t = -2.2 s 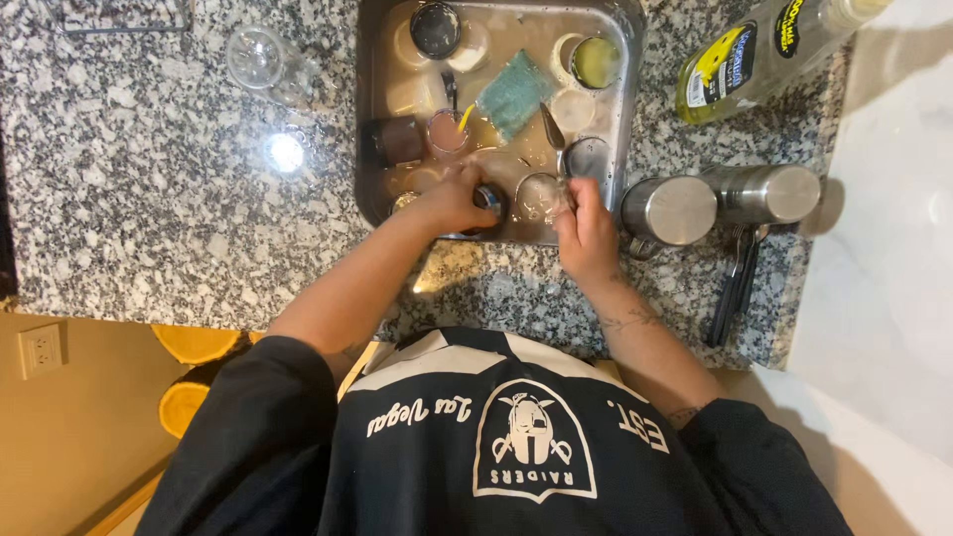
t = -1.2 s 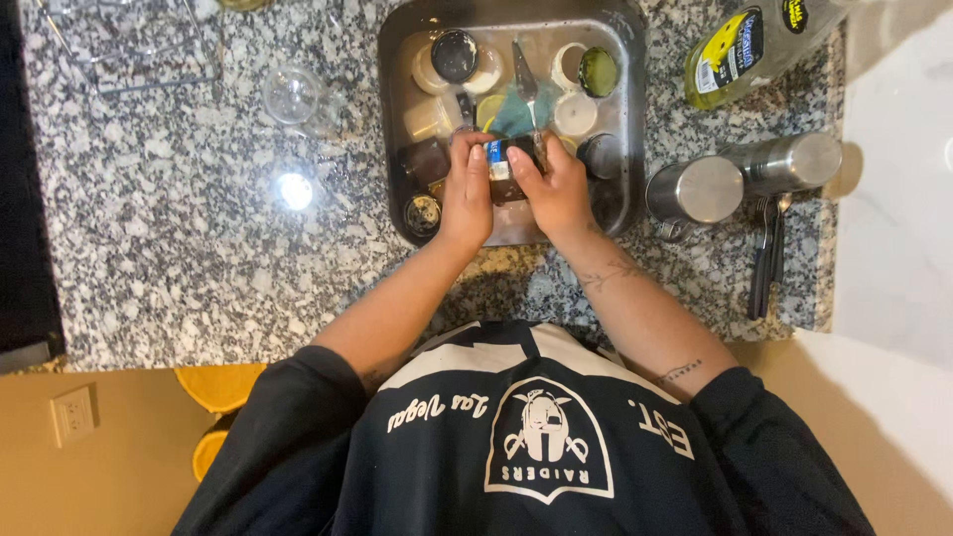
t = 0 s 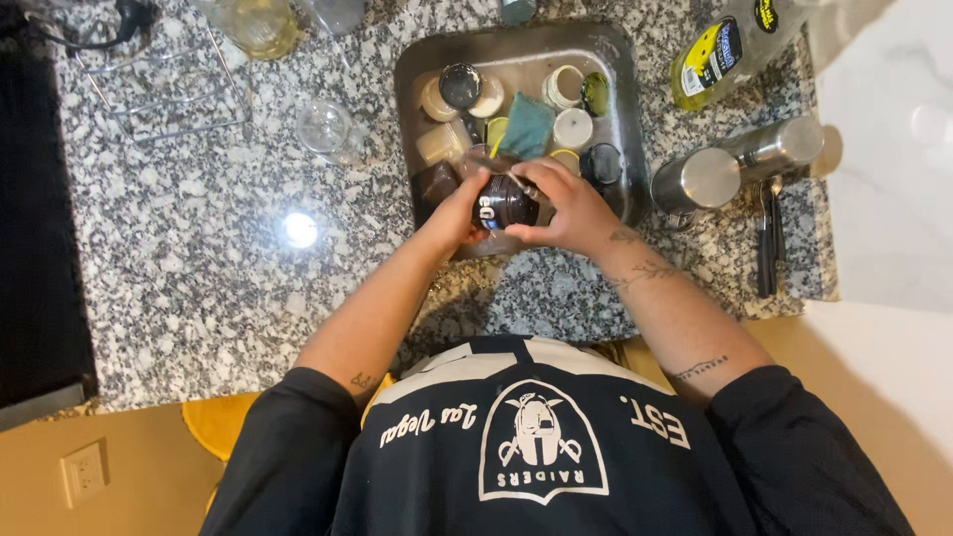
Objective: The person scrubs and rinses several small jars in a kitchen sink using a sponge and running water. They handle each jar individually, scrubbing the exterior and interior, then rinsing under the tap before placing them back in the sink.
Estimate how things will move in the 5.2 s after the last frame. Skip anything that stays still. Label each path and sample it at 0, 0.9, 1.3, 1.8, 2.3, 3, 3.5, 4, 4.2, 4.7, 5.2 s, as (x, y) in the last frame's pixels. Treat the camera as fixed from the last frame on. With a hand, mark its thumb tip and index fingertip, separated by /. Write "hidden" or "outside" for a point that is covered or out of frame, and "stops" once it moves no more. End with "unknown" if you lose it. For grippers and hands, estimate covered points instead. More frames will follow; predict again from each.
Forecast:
dark brown jar with blue label: (505, 204) (480, 171) (502, 161) (496, 146) (488, 124) (496, 106) (482, 128) (485, 143) (487, 146) stops
kitchen knife with pale handle: (521, 182) (550, 151) (565, 152) (578, 86) hidden hidden (518, 113) (510, 121) (510, 122) (521, 118) (513, 128)
left hand: (486, 168)/(496, 199) (444, 158)/(494, 159) (468, 156)/(513, 160) (471, 144)/(508, 148) (479, 128)/(495, 110) (480, 99)/(493, 86) (479, 123)/(480, 109) (481, 133)/(483, 123) (481, 133)/(486, 126) (472, 128)/(491, 130) (482, 130)/(494, 131)
right hand: (509, 230)/(516, 166) (563, 181)/(561, 165) (575, 177)/(570, 164) (553, 100)/(560, 96) outside outside (525, 122)/(528, 127) (519, 123)/(524, 146) (518, 127)/(525, 149) (532, 123)/(536, 142) (520, 131)/(531, 147)

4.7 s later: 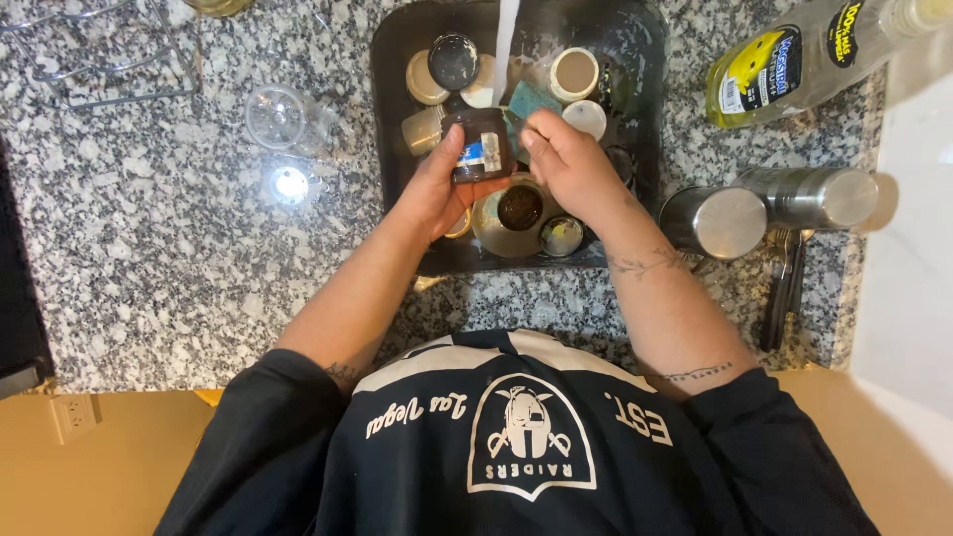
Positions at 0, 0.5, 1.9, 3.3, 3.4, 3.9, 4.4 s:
dark brown jar with blue label: (479, 146) (483, 147) (496, 115) (487, 122) (486, 129) (492, 142) (493, 152)
kitchen knife with pale handle: (515, 125) (505, 135) (530, 99) hidden hidden (523, 119) (519, 127)
left hand: (457, 129)/(484, 125) (470, 130)/(488, 125) (478, 82)/(478, 81) (476, 126)/(478, 110) (482, 140)/(483, 123) (502, 142)/(487, 117) (504, 144)/(490, 129)
right hand: (528, 133)/(529, 156) (512, 141)/(525, 158) (530, 101)/(535, 103) (540, 109)/(533, 124) (534, 118)/(532, 132) (528, 116)/(539, 143) (528, 131)/(541, 153)

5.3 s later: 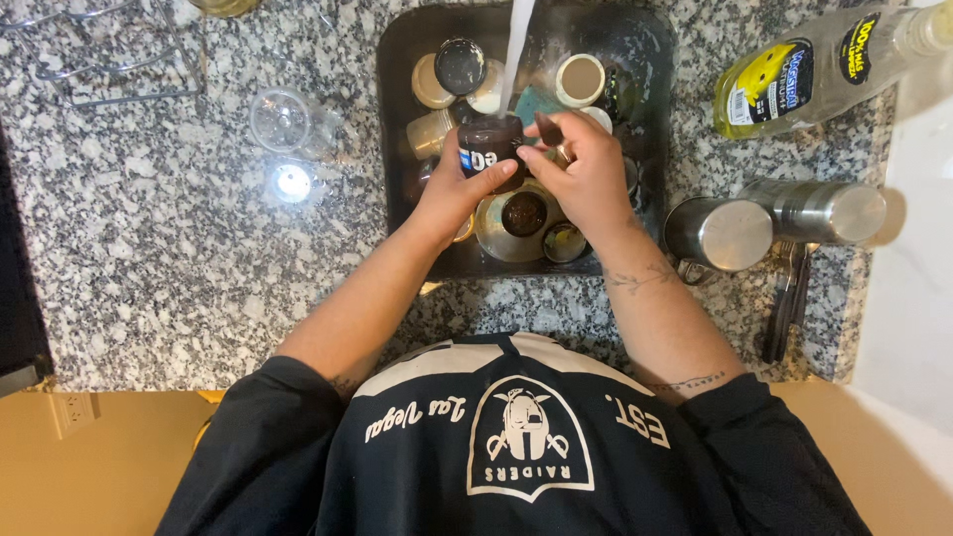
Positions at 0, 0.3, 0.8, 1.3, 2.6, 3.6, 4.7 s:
dark brown jar with blue label: (490, 147) (490, 145) (490, 134) (482, 118) (484, 109) (465, 159) (466, 166)
kitchen knife with pale handle: (536, 144) (537, 139) (548, 123) (540, 139) (558, 166) (496, 182) (492, 183)
left hand: (520, 161)/(488, 131) (524, 168)/(479, 122) (497, 145)/(473, 117) (504, 132)/(483, 78) (475, 131)/(488, 71) (487, 181)/(445, 128) (462, 163)/(468, 141)
right hand: (520, 148)/(528, 132) (523, 136)/(527, 136) (535, 127)/(548, 143) (554, 147)/(538, 151) (559, 185)/(566, 176) (495, 190)/(503, 201) (493, 194)/(496, 193)

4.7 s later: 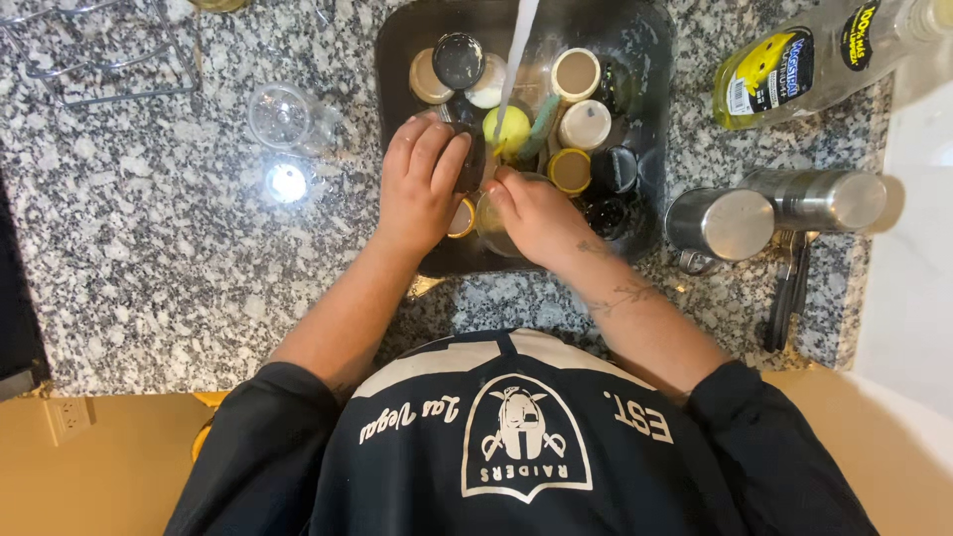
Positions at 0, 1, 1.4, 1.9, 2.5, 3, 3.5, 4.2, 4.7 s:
dark brown jar with blue label: (465, 158) (469, 166) (475, 183) (460, 188) (459, 182) (466, 171) (458, 182) (463, 176) (476, 166)
kitchen knife with pale handle: (490, 176) (495, 188) (586, 221) (574, 216) (514, 216) (516, 188) (613, 201) (618, 183) (603, 206)
left hand: (460, 155)/(466, 132) (476, 164)/(477, 141) (478, 202)/(479, 150) (465, 221)/(461, 160) (464, 211)/(467, 151) (484, 211)/(461, 133) (434, 182)/(435, 153) (457, 152)/(466, 139) (450, 131)/(467, 121)
right hand: (492, 186)/(494, 186) (493, 202)/(497, 192) (503, 207)/(514, 191) (489, 213)/(498, 190) (500, 209)/(496, 202) (511, 190)/(520, 199) (538, 187)/(543, 190) (527, 163)/(525, 163) (521, 173)/(523, 174)

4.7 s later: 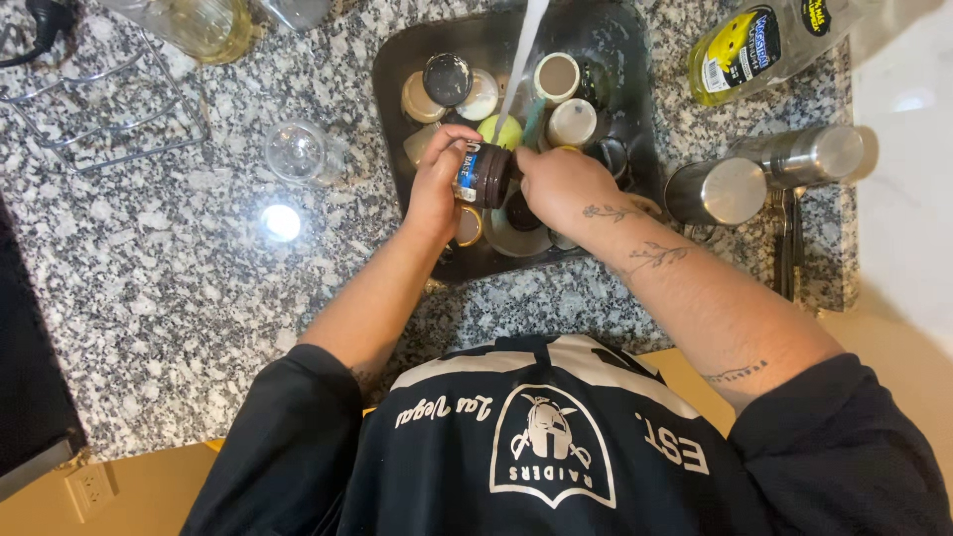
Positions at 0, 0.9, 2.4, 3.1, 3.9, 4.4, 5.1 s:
dark brown jar with blue label: (484, 174) (466, 170) (477, 164) (500, 193) (517, 112) (502, 151) (503, 147)
kitchen knife with pale handle: (610, 194) (600, 143) (551, 153) (529, 111) (589, 146) (620, 179) (619, 180)
left hand: (457, 145)/(470, 134) (442, 135)/(477, 135) (445, 132)/(477, 128) (504, 238)/(491, 148) (536, 148)/(507, 76) (529, 187)/(502, 122) (534, 176)/(493, 121)
right hand: (529, 175)/(530, 175) (509, 155)/(503, 146) (520, 160)/(529, 182) (535, 143)/(516, 112) (596, 160)/(585, 130) (559, 161)/(531, 137) (535, 150)/(532, 125)

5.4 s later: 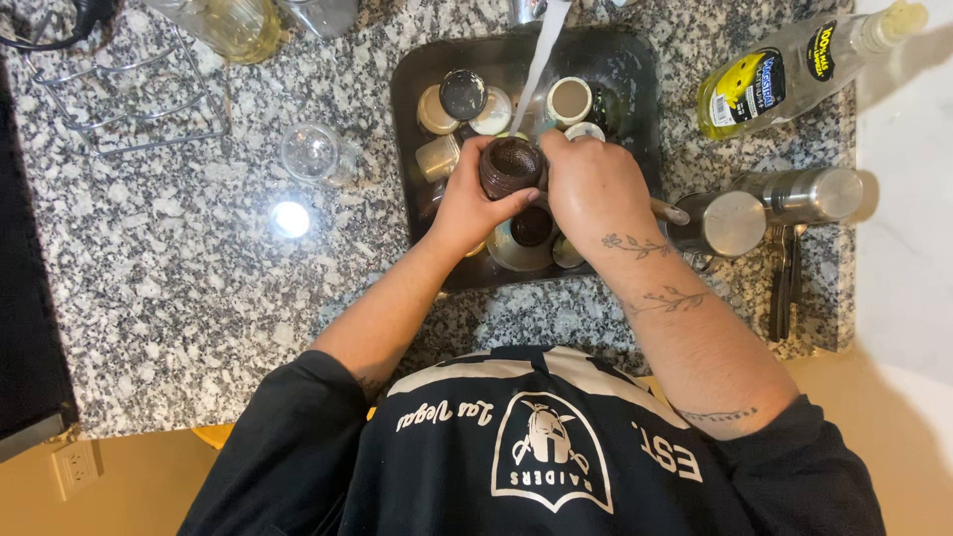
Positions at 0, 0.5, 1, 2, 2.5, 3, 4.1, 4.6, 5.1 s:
dark brown jar with blue label: (511, 167) (510, 170) (505, 173) (517, 170) (516, 173) (521, 174) (521, 188) (516, 189) (513, 176)
kitchen knife with pale handle: (633, 198) (628, 194) (634, 169) (644, 183) (642, 182) (650, 179) (651, 143) (646, 146) (648, 186)
left hand: (536, 195)/(497, 142) (535, 195)/(499, 143) (527, 201)/(496, 148) (546, 194)/(504, 142) (542, 197)/(510, 142) (552, 202)/(518, 141) (540, 219)/(524, 154) (533, 219)/(524, 161) (544, 202)/(508, 138)
right hand: (551, 158)/(552, 157) (541, 160)/(545, 157) (546, 151)/(544, 159) (563, 154)/(554, 147) (551, 149)/(557, 155) (545, 149)/(563, 156) (532, 165)/(558, 167) (536, 178)/(556, 178) (541, 162)/(555, 159)

